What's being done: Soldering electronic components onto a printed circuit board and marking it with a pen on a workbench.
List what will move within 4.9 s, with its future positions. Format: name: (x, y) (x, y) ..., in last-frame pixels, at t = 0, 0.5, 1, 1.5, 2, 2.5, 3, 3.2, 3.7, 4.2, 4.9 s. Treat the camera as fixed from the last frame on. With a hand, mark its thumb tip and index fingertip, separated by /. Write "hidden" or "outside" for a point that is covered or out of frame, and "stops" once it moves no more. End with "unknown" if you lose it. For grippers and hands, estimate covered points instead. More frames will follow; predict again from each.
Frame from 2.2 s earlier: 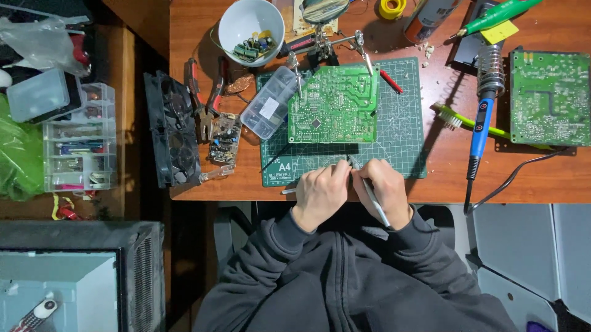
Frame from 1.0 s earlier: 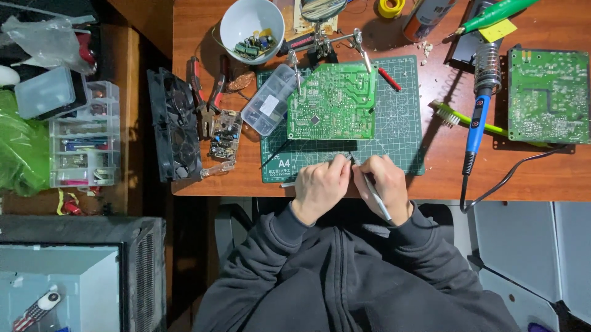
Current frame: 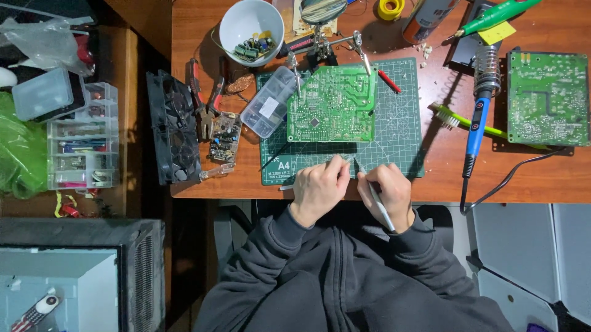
silver craft knife: (376, 197) (381, 197) (407, 181) (406, 192) (383, 195) (381, 194) (373, 197) (373, 197) (372, 196) (371, 194) (371, 189)
right hand: (362, 174)/(368, 185) (368, 172)/(373, 184) (401, 158)/(405, 163) (393, 166)/(398, 172) (366, 172)/(373, 182) (366, 171)/(372, 183) (358, 174)/(364, 182) (358, 174)/(363, 183) (356, 174)/(363, 183) (357, 172)/(362, 183) (356, 166)/(363, 175)

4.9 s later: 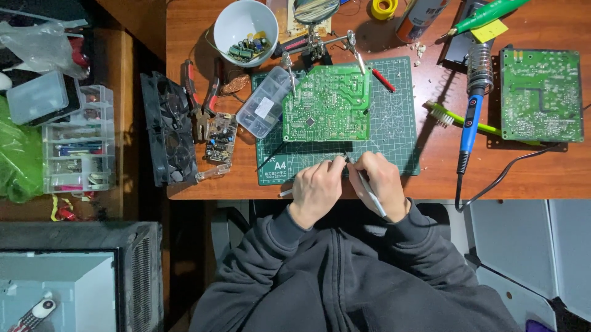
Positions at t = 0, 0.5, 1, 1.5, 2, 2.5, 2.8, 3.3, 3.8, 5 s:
silver craft knife: (368, 188) (372, 192) (398, 177) (388, 177) (388, 187) (385, 188) (384, 190) (377, 192) (373, 195) (371, 195)
right hand: (353, 165)/(359, 174) (358, 168)/(364, 179) (387, 157)/(391, 157) (384, 162)/(378, 161) (371, 167)/(375, 172) (368, 170)/(371, 171) (362, 174)/(362, 171) (361, 168)/(368, 184) (356, 171)/(363, 184) (355, 172)/(363, 184)

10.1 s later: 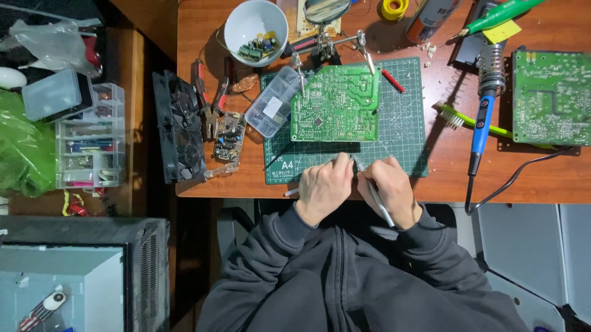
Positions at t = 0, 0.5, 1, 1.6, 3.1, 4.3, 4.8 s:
silver craft knife: (375, 195) (377, 192) (373, 191) (377, 195) (406, 185) (387, 191) (379, 193)
right hand: (362, 172)/(367, 180) (362, 172)/(367, 181) (361, 169)/(364, 178) (366, 173)/(368, 180) (402, 168)/(400, 172) (373, 169)/(380, 184) (363, 171)/(372, 184)

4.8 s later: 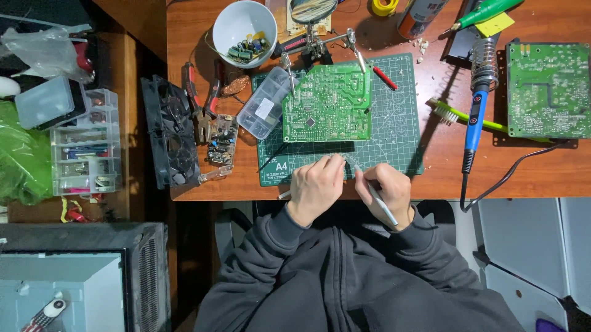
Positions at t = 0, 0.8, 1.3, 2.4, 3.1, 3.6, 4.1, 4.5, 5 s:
thin translucent plastic tube: (285, 195) (284, 194) (285, 192) (286, 198) (277, 198) (271, 203) stops

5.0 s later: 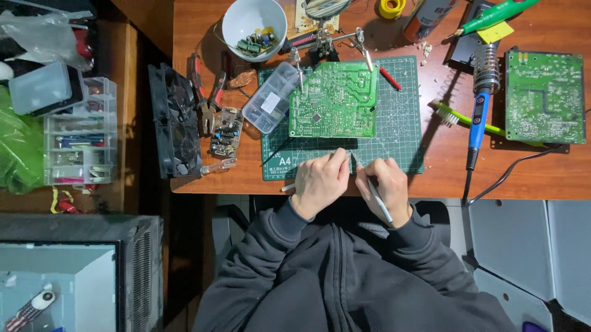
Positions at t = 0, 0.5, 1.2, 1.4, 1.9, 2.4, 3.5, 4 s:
silver craft knife: (373, 190) (372, 190) (375, 191) (376, 192) (377, 194) (377, 193) (395, 177) (392, 169)
thin translucent plastic tube: (288, 187) (288, 186) (265, 181) (320, 151) (295, 151) stops
black tweezers: (276, 150) (276, 150) hidden hidden hidden (281, 150) (330, 153) (332, 152)
left hand: (343, 160)/(340, 169) (343, 163)/(339, 168) (316, 151)/(315, 147) (303, 146)/(301, 140) (288, 143)/(282, 136) (283, 153)/(284, 145) (327, 159)/(336, 146) (324, 156)/(333, 151)
right hand: (361, 168)/(367, 180) (360, 169)/(367, 181) (365, 171)/(369, 179) (365, 172)/(371, 178) (364, 174)/(369, 180) (364, 172)/(368, 179) (378, 160)/(387, 161) (375, 156)/(383, 152)

